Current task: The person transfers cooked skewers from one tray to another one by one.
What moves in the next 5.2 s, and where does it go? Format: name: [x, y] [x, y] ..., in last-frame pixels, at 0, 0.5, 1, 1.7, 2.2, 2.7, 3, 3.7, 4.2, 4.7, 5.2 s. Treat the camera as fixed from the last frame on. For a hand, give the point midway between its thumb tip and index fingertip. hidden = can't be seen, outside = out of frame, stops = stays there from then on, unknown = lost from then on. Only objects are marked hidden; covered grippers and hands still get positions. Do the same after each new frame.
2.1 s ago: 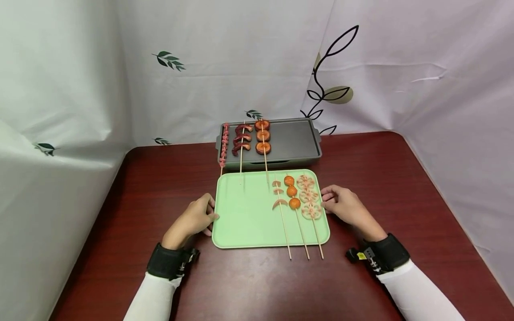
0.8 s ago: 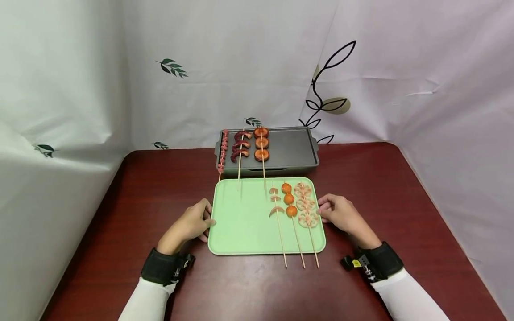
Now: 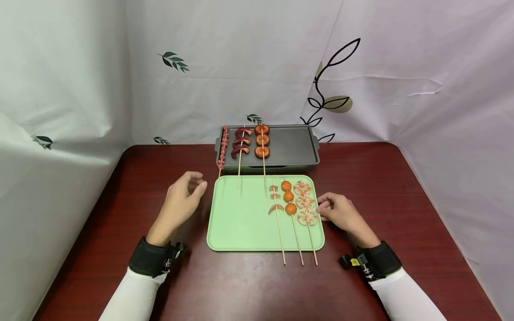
mushroom skewer: [263, 152] [263, 152] [263, 152] [263, 152] [263, 151] [265, 152] [265, 155] [262, 174] [257, 193] [260, 208] [260, 213]
left hand: [204, 180] [229, 158] [255, 158] [266, 168] [267, 171] [267, 173] [265, 179] [262, 204] [259, 229] [261, 246] [264, 250]

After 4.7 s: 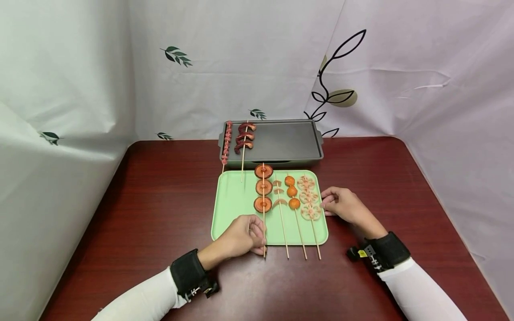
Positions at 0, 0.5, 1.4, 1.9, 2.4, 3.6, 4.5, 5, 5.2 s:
left hand: [265, 241] [268, 245] [268, 241] [255, 222] [236, 191] [245, 167] [249, 171] stops

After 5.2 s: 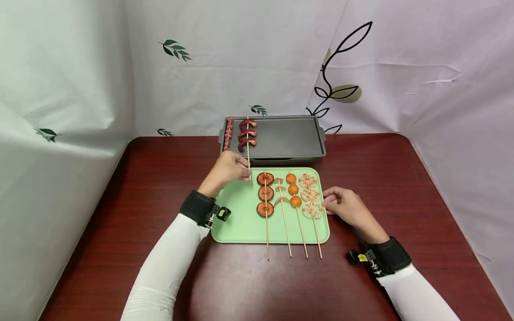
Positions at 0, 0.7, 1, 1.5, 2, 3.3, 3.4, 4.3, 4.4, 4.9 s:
octopus tentacle skewer: [248, 142] [251, 139] [255, 144] [251, 159] [250, 185] [245, 205] stops
left hand: [251, 171] [250, 172] [252, 183] [249, 205] [246, 234] [246, 249] [246, 249] [246, 249] [245, 248] [237, 229]

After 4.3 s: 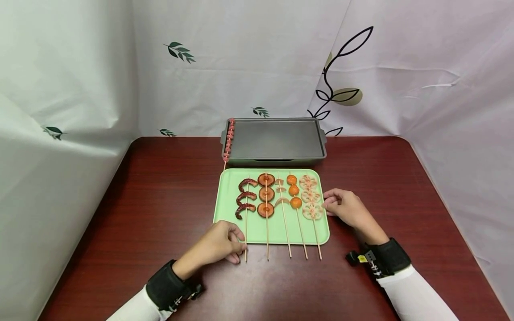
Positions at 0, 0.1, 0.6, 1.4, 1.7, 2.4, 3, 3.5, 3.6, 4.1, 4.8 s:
red diced meat skewer: [228, 145] [228, 145] [228, 145] [228, 145] [228, 145] [229, 145] [229, 147] [234, 150] [236, 152] [236, 164] [235, 190]
left hand: [246, 248] [245, 248] [238, 228] [220, 174] [222, 171] [227, 172] [227, 177] [229, 189] [230, 192] [230, 208] [230, 239]

